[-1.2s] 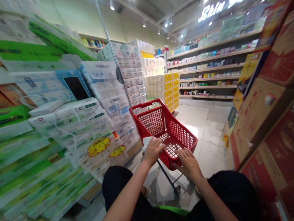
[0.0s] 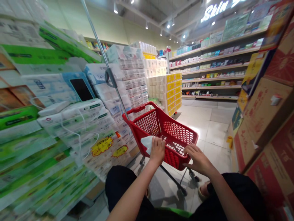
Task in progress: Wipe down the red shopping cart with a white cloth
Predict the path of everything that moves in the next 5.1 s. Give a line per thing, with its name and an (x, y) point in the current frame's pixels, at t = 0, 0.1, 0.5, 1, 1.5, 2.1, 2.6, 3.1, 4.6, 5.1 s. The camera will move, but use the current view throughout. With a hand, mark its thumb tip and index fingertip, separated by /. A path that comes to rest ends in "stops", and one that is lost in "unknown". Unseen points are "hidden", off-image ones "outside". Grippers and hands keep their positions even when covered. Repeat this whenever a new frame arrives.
red shopping cart: (163, 138) (162, 138) (164, 137) (164, 138) (162, 137) (161, 137) (161, 136) (164, 137) (171, 134) (171, 132)
white cloth: (148, 144) (149, 145) (157, 144) (132, 133) (156, 143) (139, 139) (156, 143) (138, 134) (160, 145) (157, 142)
left hand: (163, 147)/(165, 142) (166, 149)/(167, 143) (176, 152)/(178, 146) (146, 136)/(149, 131) (174, 151)/(177, 144) (154, 143)/(156, 136) (171, 151)/(175, 144) (148, 138)/(152, 132) (171, 156)/(176, 149) (166, 150)/(171, 143)
right hand: (184, 162)/(184, 155) (180, 162)/(180, 154) (186, 155)/(185, 152) (184, 151)/(187, 150) (181, 152)/(182, 150) (179, 153)/(181, 152) (179, 153)/(180, 152) (178, 155)/(177, 153) (177, 164)/(176, 156) (186, 153)/(187, 149)

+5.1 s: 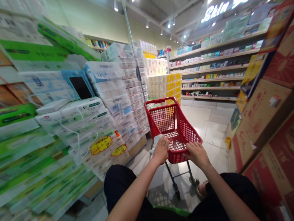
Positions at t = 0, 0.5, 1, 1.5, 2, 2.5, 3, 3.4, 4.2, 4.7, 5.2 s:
red shopping cart: (171, 131) (170, 131) (169, 132) (167, 136) (166, 136) (166, 136) (166, 136) (166, 135) (169, 132) (170, 136) (168, 136)
white cloth: (157, 141) (152, 150) (147, 151) (146, 155) (152, 154) (148, 156) (154, 158) (156, 158) (155, 155) (161, 159) (155, 157)
left hand: (165, 149)/(171, 143) (171, 156)/(172, 147) (167, 160)/(168, 150) (154, 162)/(155, 156) (173, 162)/(169, 157) (156, 162)/(156, 155) (173, 162)/(168, 159) (173, 166)/(170, 160) (168, 158)/(166, 156) (164, 165)/(166, 156) (159, 160)/(161, 151)
right hand: (185, 153)/(187, 148) (176, 153)/(177, 150) (171, 160)/(170, 154) (174, 165)/(176, 160) (173, 159)/(174, 159) (176, 162)/(179, 161) (174, 162)/(177, 162) (175, 163)/(177, 164) (173, 157)/(173, 159) (177, 162)/(176, 164) (176, 164)/(176, 164)

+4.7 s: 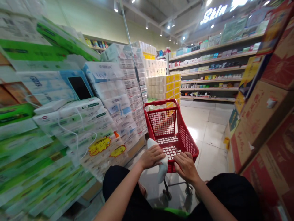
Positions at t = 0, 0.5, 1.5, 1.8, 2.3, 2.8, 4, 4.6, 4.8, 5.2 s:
red shopping cart: (169, 136) (167, 136) (160, 136) stops
white cloth: (160, 160) (155, 158) (171, 160) (154, 150) (137, 138) (157, 153) (193, 160) (168, 145) (172, 147) (185, 156)
left hand: (164, 165)/(165, 156) (158, 161)/(160, 152) (175, 158)/(176, 151) (156, 146)/(158, 141) (141, 132)/(142, 132) (161, 143)/(160, 144) (168, 146)/(167, 146) (166, 144)/(167, 143) (165, 142)/(165, 144) (161, 141)/(160, 145)
right hand: (176, 163)/(175, 164) (176, 165)/(175, 165) (181, 157)/(181, 161) (184, 156)/(183, 160) (187, 157)/(186, 161) (189, 158)/(189, 164) (194, 155)/(191, 155) (169, 150)/(170, 147) (175, 152)/(175, 148) (187, 157)/(184, 154)

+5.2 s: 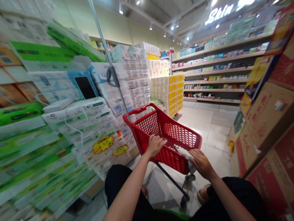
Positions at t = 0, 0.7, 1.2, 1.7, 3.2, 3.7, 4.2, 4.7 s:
red shopping cart: (164, 138) (165, 137) (165, 135) (164, 138) (168, 133) (171, 130) (174, 131) (178, 133)
white cloth: (187, 157) (192, 148) (169, 156) (174, 159) (156, 152) (172, 134) (170, 136) (167, 143)
left hand: (163, 141)/(162, 145) (163, 142)/(162, 144) (167, 147)/(166, 151) (162, 160)/(159, 165) (153, 146)/(154, 148) (169, 146)/(166, 143) (167, 151)/(162, 146) (164, 146)/(162, 145)
right hand: (190, 159)/(187, 155) (196, 148)/(194, 148) (173, 162)/(170, 158) (179, 165)/(174, 162) (161, 158)/(158, 153) (175, 135)/(173, 133) (173, 137)/(172, 135) (176, 142)/(169, 138)

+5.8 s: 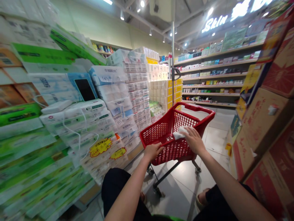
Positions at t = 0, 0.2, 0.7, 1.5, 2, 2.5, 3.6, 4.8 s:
red shopping cart: (175, 135) (175, 135) (176, 135) (176, 134) (175, 133) (174, 133) (174, 140) (179, 141)
white cloth: (180, 133) (190, 126) (168, 141) (163, 143) (169, 140) (169, 146) (162, 149) (169, 149)
left hand: (164, 148)/(162, 147) (164, 148)/(162, 147) (163, 148)/(161, 148) (159, 148)/(160, 143) (165, 146)/(164, 138) (166, 150)/(166, 143) (156, 148)/(156, 147) (165, 148)/(165, 146)
right hand: (186, 137)/(180, 133) (194, 131)/(191, 126) (174, 145)/(170, 140) (166, 152)/(163, 143) (171, 147)/(170, 139) (178, 136)/(176, 132) (165, 147)/(168, 145) (169, 148)/(172, 145)

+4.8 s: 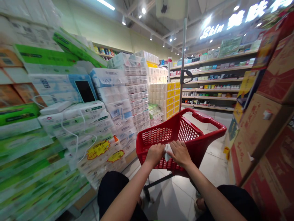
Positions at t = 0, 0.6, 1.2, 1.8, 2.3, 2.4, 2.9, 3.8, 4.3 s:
red shopping cart: (178, 144) (175, 141) (179, 136) (180, 137) (177, 137) (176, 137) (173, 138) (171, 139) (171, 137)
white cloth: (168, 152) (156, 154) (170, 158) (169, 160) (170, 162) (173, 163) (170, 165) (177, 164) (164, 157)
left hand: (164, 151)/(164, 149) (150, 154)/(150, 153) (165, 162)/(164, 157) (164, 159)/(166, 155) (170, 157)/(170, 158) (173, 157)/(171, 157) (169, 167)/(169, 160) (180, 166)/(175, 163) (167, 161)/(166, 157)
right hand: (168, 151)/(170, 148) (172, 143)/(173, 145) (170, 150)/(169, 153) (171, 153)/(172, 155) (173, 155)/(173, 159) (173, 156)/(173, 159) (178, 159)/(180, 164) (183, 155)/(185, 161) (188, 151)/(186, 155)

